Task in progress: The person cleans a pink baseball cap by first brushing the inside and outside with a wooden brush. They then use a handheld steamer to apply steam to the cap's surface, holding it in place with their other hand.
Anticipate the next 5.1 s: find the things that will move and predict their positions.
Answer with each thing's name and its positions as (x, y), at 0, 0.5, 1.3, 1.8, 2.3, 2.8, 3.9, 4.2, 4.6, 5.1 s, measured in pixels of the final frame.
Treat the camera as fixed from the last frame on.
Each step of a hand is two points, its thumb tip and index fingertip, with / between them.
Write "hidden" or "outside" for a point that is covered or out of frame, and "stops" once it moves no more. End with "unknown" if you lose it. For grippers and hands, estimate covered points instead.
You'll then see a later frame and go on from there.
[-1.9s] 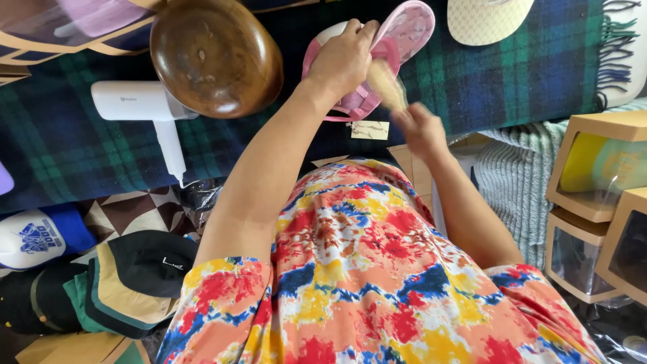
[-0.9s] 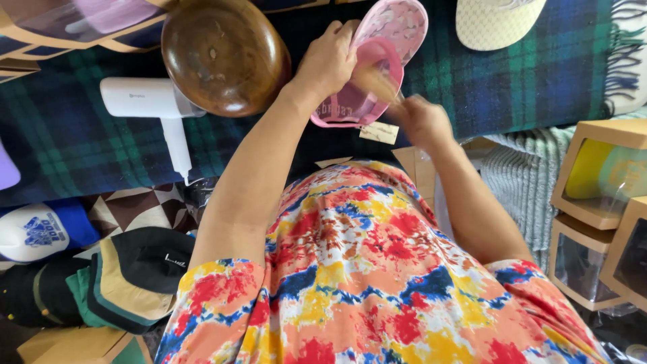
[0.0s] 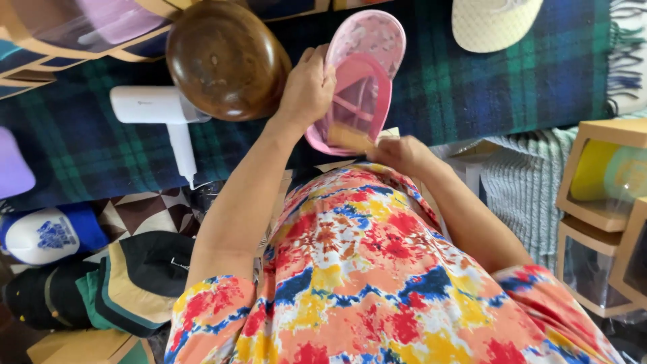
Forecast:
pink and white mesh baseball cap: (359, 81) (366, 61) (361, 92) (372, 92) (368, 95) (367, 91) (365, 100) (361, 103) (362, 95) (349, 103)
wooden brush: (358, 142) (386, 127) (425, 93) (390, 99) (380, 116) (355, 122) (366, 123) (358, 124) (386, 80) (393, 76)
left hand: (331, 69)/(335, 49) (323, 78)/(321, 73) (321, 134)/(312, 121) (336, 137)/(327, 126) (341, 136)/(331, 133) (337, 134)/(335, 127) (314, 130)/(309, 128) (315, 137)/(309, 139) (329, 130)/(311, 113) (305, 134)/(298, 114)
right hand: (372, 156)/(392, 157) (396, 144)/(419, 154) (427, 112)/(443, 125) (405, 123)/(411, 119) (391, 133)/(399, 124) (366, 149)/(374, 141) (391, 146)/(397, 136) (381, 147)/(387, 139) (390, 103)/(403, 104) (396, 101)/(404, 99)

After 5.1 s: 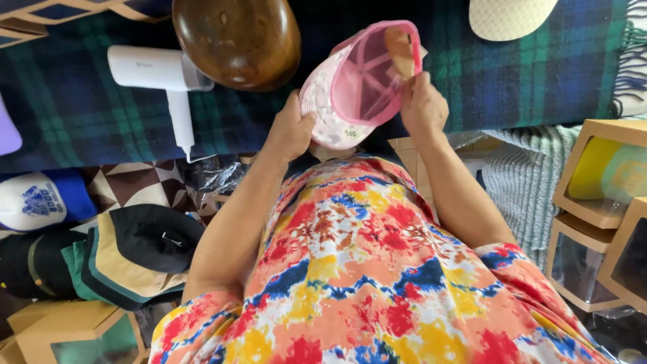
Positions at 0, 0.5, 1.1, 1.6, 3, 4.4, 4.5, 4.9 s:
pink and white mesh baseball cap: (359, 83) (366, 80) (366, 78) (361, 80) (373, 72) (390, 61) (393, 57) (392, 76)
wooden brush: (403, 61) (360, 114) (412, 78) (360, 107) (427, 79) (407, 81) (391, 109) (443, 68)
left hand: (311, 112)/(305, 91) (320, 110)/(323, 93) (316, 108)/(321, 87) (313, 113)/(318, 98) (313, 101)/(306, 87) (374, 25)/outside (373, 23)/outside (342, 88)/(338, 79)
right hand: (404, 87)/(413, 85) (397, 98)/(407, 101) (409, 104)/(423, 109) (370, 129)/(383, 126) (423, 92)/(438, 104) (410, 108)/(424, 111) (403, 134)/(409, 136) (434, 105)/(432, 99)

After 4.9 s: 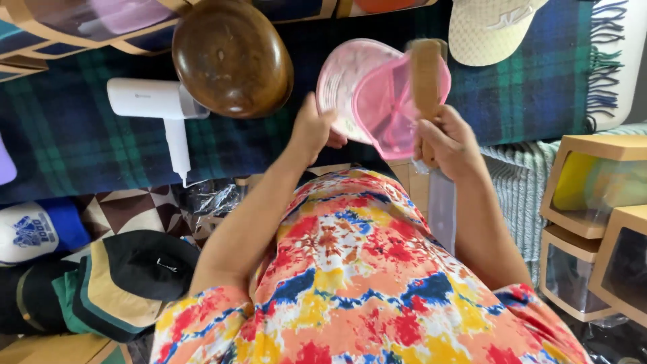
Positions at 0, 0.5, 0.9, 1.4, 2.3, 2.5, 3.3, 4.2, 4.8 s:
pink and white mesh baseball cap: (379, 98) (381, 117) (384, 115) (378, 125) (384, 116) (382, 118) (382, 104) (383, 85) (374, 86)
wooden brush: (427, 91) (375, 74) (338, 132) (391, 77) (362, 123) (352, 104) (376, 83) (376, 144) (411, 102)
left hand: (332, 110)/(328, 101) (339, 139)/(333, 126) (340, 142)/(334, 130) (340, 145)/(334, 133) (342, 154)/(336, 147) (340, 147)/(337, 140) (328, 113)/(329, 103) (332, 116)/(332, 112) (325, 121)/(328, 113)
right hand: (419, 125)/(417, 120) (390, 100)/(390, 97) (359, 141)/(362, 135) (395, 95)/(401, 101) (375, 139)/(388, 130) (368, 122)/(378, 119) (379, 109)/(388, 112) (385, 159)/(396, 160) (412, 117)/(416, 135)

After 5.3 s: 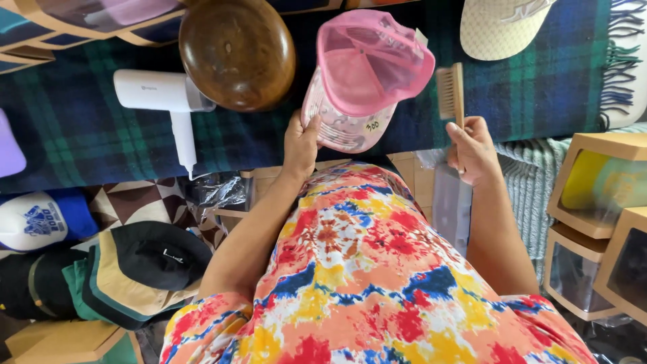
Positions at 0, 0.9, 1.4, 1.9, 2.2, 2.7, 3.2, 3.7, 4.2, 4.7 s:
pink and white mesh baseball cap: (366, 77) (356, 86) (359, 83) (365, 80) (365, 85) (364, 90) (365, 87) (367, 86) (365, 86) (360, 94)
wooden brush: (455, 106) (462, 87) stops
white cap-shaping insert: hidden outside (349, 100) (355, 88) (364, 91) (364, 92) (366, 88) (359, 95) (359, 90) (360, 97)
left hand: (317, 114)/(315, 109) (327, 122)/(326, 121) (327, 125)/(327, 121) (345, 127)/(349, 124) (338, 98)/(342, 90) (338, 116)/(342, 107) (350, 123)/(353, 108) (348, 125)/(358, 125) (348, 128)/(360, 124) (341, 118)/(347, 109)
right hand: (451, 123)/(457, 124) outside (400, 86)/(401, 87) (389, 73)/(387, 69) (390, 66)/(391, 71) (385, 73)/(380, 52) (391, 76)/(392, 82) (375, 74)/(384, 73) (396, 87)/(391, 84) (381, 110)/(387, 109)

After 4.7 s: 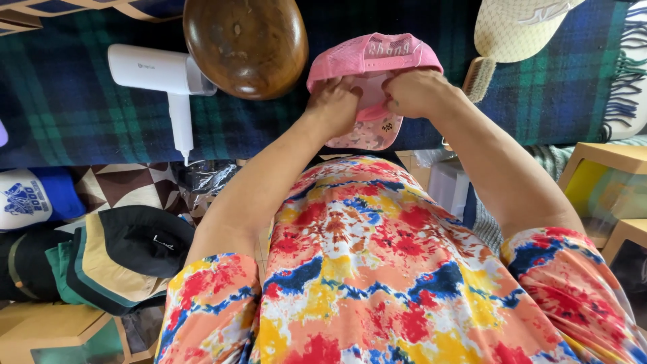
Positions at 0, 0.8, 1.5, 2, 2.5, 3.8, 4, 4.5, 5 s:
pink and white mesh baseball cap: (371, 85) (366, 83) (390, 96) (341, 162) (258, 62) (321, 101) (324, 100) (307, 103) (312, 104)
white cap-shaping insert: (371, 89) (364, 93) (356, 127) (347, 175) hidden hidden hidden hidden hidden
left hand: (348, 109)/(355, 100) (353, 121)/(340, 89) (346, 140)/(343, 134) (293, 139)/(299, 123) (184, 7)/(192, 13) (260, 123)/(261, 109) (269, 125)/(278, 124) (266, 53)/(273, 35) (251, 31)/(260, 45)
right hand: (391, 104)/(397, 103) (370, 127)/(381, 78) (408, 47)/(402, 54) (375, 167)/(342, 128) outside (378, 105)/(371, 87) (370, 119)/(371, 97) (361, 45)/(351, 29) (339, 15)/(336, 26)

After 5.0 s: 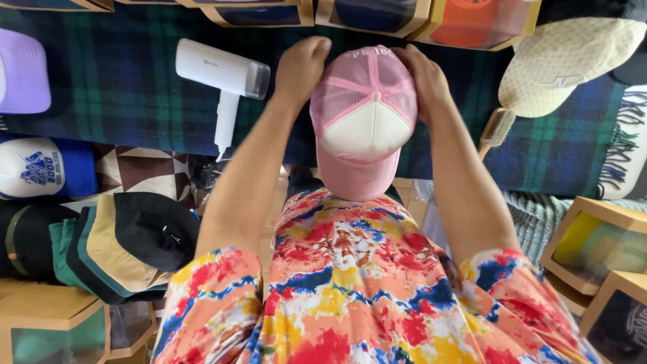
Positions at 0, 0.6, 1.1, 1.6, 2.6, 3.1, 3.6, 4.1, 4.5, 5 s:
wooden brush: (493, 135) (493, 135) (493, 135) (493, 138) (407, 50) (387, 77) (396, 95) (382, 102) (435, 78) (386, 97)
left hand: (324, 50)/(325, 63) (324, 149)/(326, 146) (358, 145)/(337, 102) (314, 168)/(317, 171) (385, 152)/(383, 138) (386, 149)/(377, 136) (383, 150)/(377, 138) (382, 153)/(378, 139) stops
right hand: (408, 50)/(398, 59) (391, 160)/(393, 155) (415, 104)/(416, 76) (470, 162)/(480, 162) (433, 83)/(430, 68) (418, 103)/(416, 104) (414, 138)/(411, 114) (424, 128)/(418, 104) (436, 116)/(442, 92) (413, 122)/(404, 102)

